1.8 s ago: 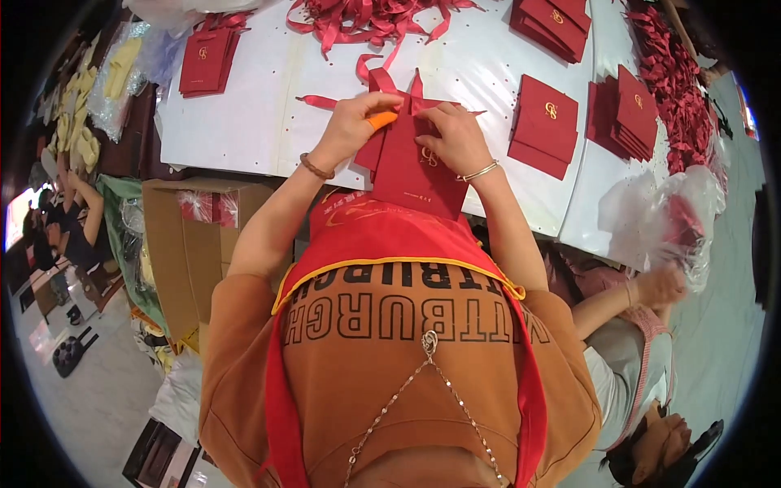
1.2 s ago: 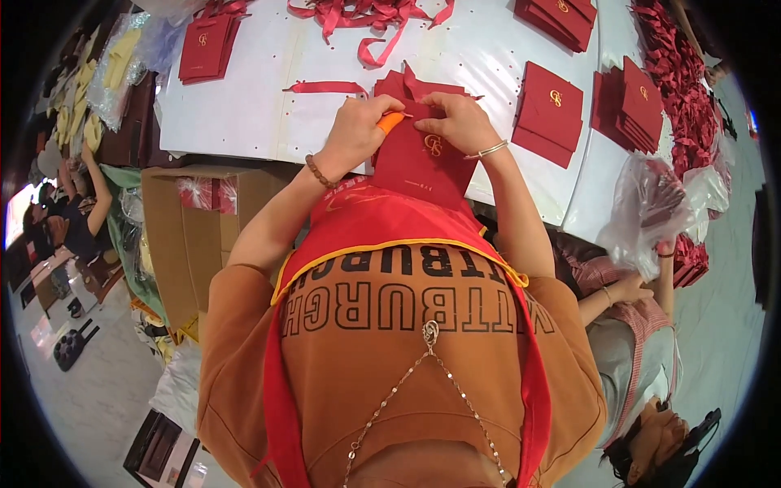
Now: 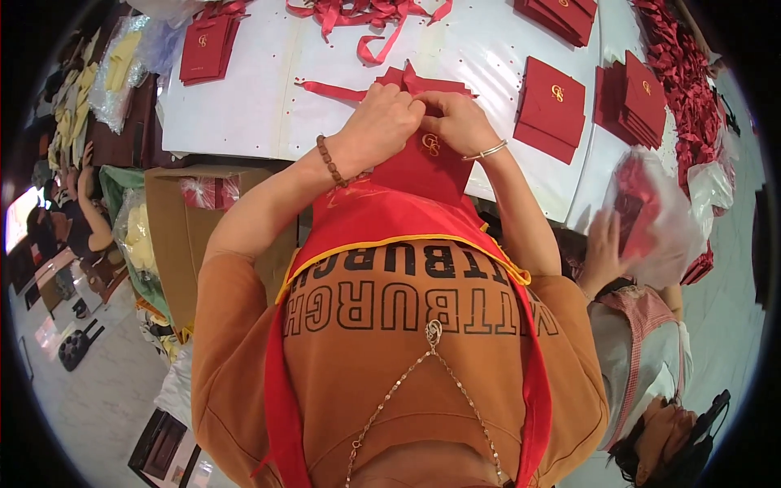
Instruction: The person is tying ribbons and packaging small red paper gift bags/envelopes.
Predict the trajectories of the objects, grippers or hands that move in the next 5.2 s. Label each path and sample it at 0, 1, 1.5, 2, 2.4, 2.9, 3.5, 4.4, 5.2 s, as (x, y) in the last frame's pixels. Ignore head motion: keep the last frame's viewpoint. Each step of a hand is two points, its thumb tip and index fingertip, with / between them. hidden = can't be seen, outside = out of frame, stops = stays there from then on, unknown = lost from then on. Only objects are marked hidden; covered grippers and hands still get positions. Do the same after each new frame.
red paper gift bag with gold logo: (425, 156) (425, 154) (426, 163) (419, 153) (417, 156) (414, 159) (415, 145) (409, 147) (404, 147)
red satin ribbon: (338, 93) (336, 89) (340, 94) (318, 79) (380, 116) (380, 124) (375, 125) (314, 85) (393, 87)
left hand: (403, 117)/(410, 114) (405, 111)/(408, 106) (408, 119)/(415, 111) (404, 110)/(393, 102) (404, 100)/(397, 114) (406, 89)/(398, 97) (356, 142)/(352, 130) (223, 75)/(252, 52) (391, 112)/(388, 105)
right hand: (418, 121)/(413, 102) (419, 121)/(416, 102) (419, 122)/(415, 109) (425, 128)/(431, 107) (418, 133)/(423, 111) (407, 133)/(408, 120) (416, 117)/(424, 98) (405, 121)/(414, 101) (417, 122)/(421, 101)

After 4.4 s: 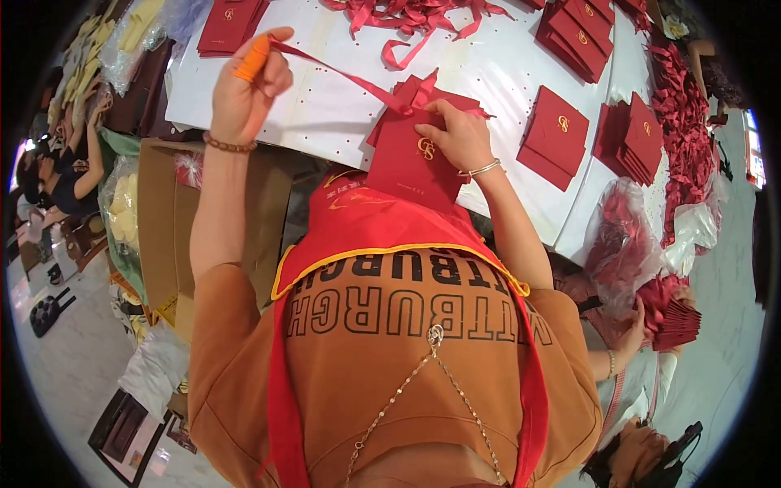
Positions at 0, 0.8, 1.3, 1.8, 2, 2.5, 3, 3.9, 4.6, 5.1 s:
red satin ribbon: (345, 76) (414, 93) (435, 95) (431, 92) (427, 96) stops
left hand: (258, 46)/(291, 30) (408, 117)/(406, 110) (430, 124)/(429, 118) (443, 125)/(448, 120) (434, 133)/(439, 128) (435, 133)/(437, 129) (436, 132)/(436, 130) (439, 129)/(450, 114) (436, 131)/(441, 120) (433, 128)/(433, 116)
right hand: (418, 128)/(429, 110) (430, 131)/(438, 111) (446, 141)/(454, 124) (455, 140)/(460, 129) (455, 140)/(461, 131) (450, 139)/(454, 123) (451, 142)/(452, 124) (452, 143)/(452, 125) (451, 143)/(456, 128) (443, 145)/(445, 128)

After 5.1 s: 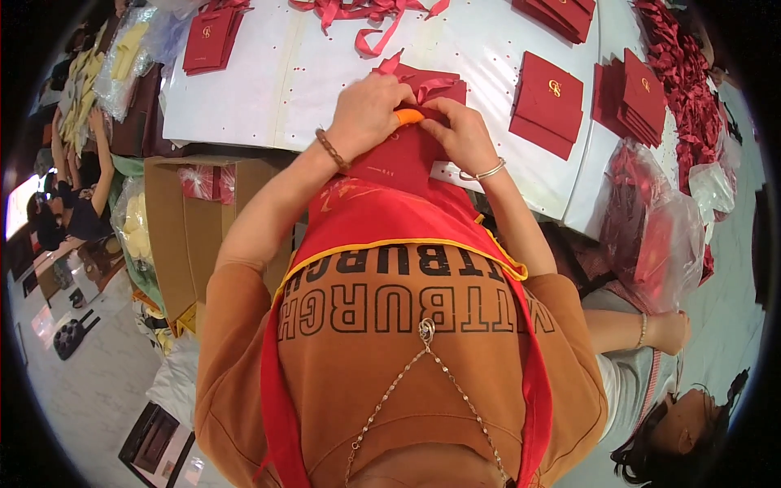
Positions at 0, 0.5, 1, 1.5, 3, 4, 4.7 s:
red paper gift bag with gold logo: (400, 149) (382, 141) (379, 136) (377, 133) (354, 144) (189, 34) (218, 43)
red satin ribbon: (400, 78) (367, 156) (366, 162) (366, 161) (392, 55) (186, 4) (228, 13)
left hand: (411, 107)/(410, 95) (404, 101)/(407, 108) (399, 96)/(400, 102) (401, 91)/(402, 99) (384, 22)/(392, 31) (181, 37)/(181, 31) (212, 45)/(211, 51)
right hand: (424, 123)/(424, 106) (418, 120)/(419, 104) (414, 118)/(413, 103) (410, 118)/(410, 106) (395, 129)/(405, 90) (336, 78)/(340, 59) unknown

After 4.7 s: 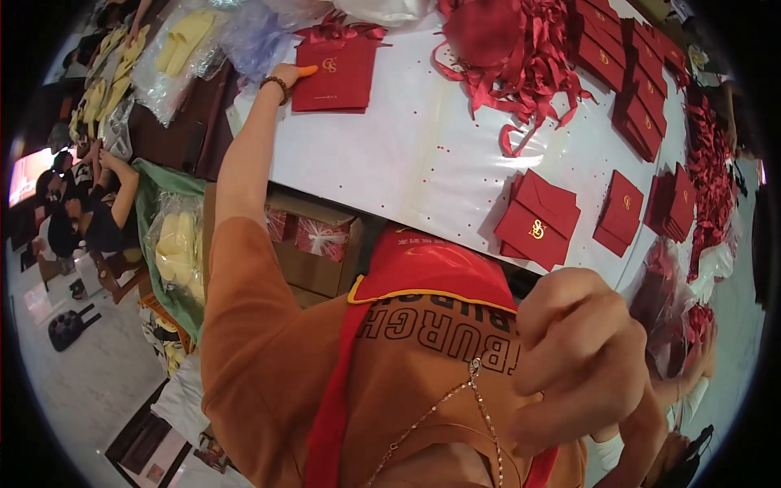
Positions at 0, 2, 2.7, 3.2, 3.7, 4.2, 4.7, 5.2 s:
red paper gift bag with gold logo: (333, 73) (317, 72) (315, 65) stops
red paper gift bag with gold logo: (537, 222) (537, 222) (541, 218) (535, 214) (616, 232) (520, 167) (500, 213) (532, 213)
small stack of red paper gift bags: (544, 220) (544, 220) (544, 220) (544, 220) (544, 220) (544, 220) (547, 244) (577, 252)
left hand: (311, 68)/(306, 73) (300, 64)/(296, 64) (447, 138)/(449, 128) (504, 213)/(516, 184) (601, 179)/(607, 176) (474, 104)/(508, 125) (468, 198)/(470, 195) (500, 213)/(494, 209)
right hand: (574, 440)/outside (557, 173)/(560, 159) (560, 207)/(572, 190) (539, 200)/(552, 178) (617, 190)/(616, 148) (559, 193)/(567, 162) (548, 215)/(550, 195) (583, 212)/(566, 195)

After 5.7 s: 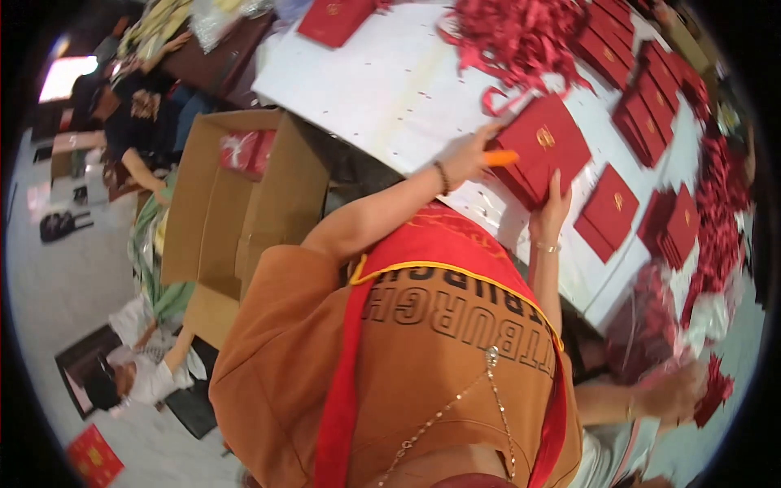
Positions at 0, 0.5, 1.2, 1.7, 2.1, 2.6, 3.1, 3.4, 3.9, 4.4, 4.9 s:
red paper gift bag with gold logo: (542, 145) (511, 198) (508, 192) (508, 192) (506, 190) (509, 192) (506, 196) (504, 193) (504, 196) stops
small stack of red paper gift bags: (535, 159) (498, 194) (499, 167) stops
red satin ribbon: hidden hidden (490, 94) (461, 111) (396, 101) (400, 109) (406, 127) (404, 127) (412, 132) (418, 135) (422, 137)
left hand: (501, 157)/(498, 127) (497, 164)/(509, 155) (462, 98)/(471, 81) (412, 118)/(410, 116) (488, 115)/(482, 108) (482, 138)/(485, 133) (490, 164)/(495, 158) (487, 150)/(491, 144) (498, 158)/(501, 153) (504, 164)/(506, 160) (510, 162)/(511, 157)
right hand: (557, 173)/(557, 164) (523, 174)/(545, 160) (510, 173)/(529, 161) (510, 172)/(530, 161) (510, 170)/(530, 159) (512, 169)/(532, 153) (513, 166)/(519, 157) (508, 164)/(511, 156) (507, 169)/(509, 156) (509, 169)/(509, 156) (514, 172)/(512, 160)

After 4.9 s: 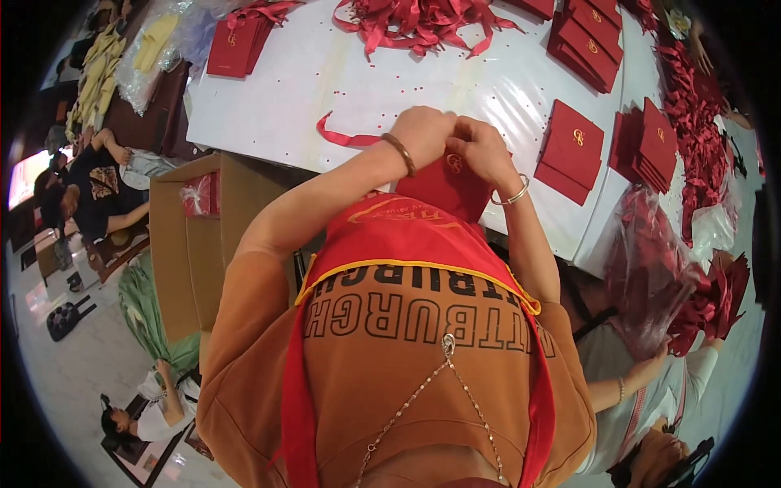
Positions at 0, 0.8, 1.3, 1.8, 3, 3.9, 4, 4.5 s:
red satin ribbon: (344, 139) (366, 143) (371, 142) (384, 130) (401, 97) (401, 117) stops
left hand: (443, 134)/(442, 128) (430, 130)/(421, 128) (437, 130)/(427, 134) (362, 57)/(364, 66) (427, 118)/(428, 113) (452, 142)/(452, 137) stops
right hand: (450, 142)/(445, 131) (439, 148)/(443, 137) (440, 147)/(443, 139) (441, 137)/(445, 128) (443, 140)/(450, 123) (464, 150)/(469, 140) (464, 150)/(467, 138) (464, 147)/(465, 135)

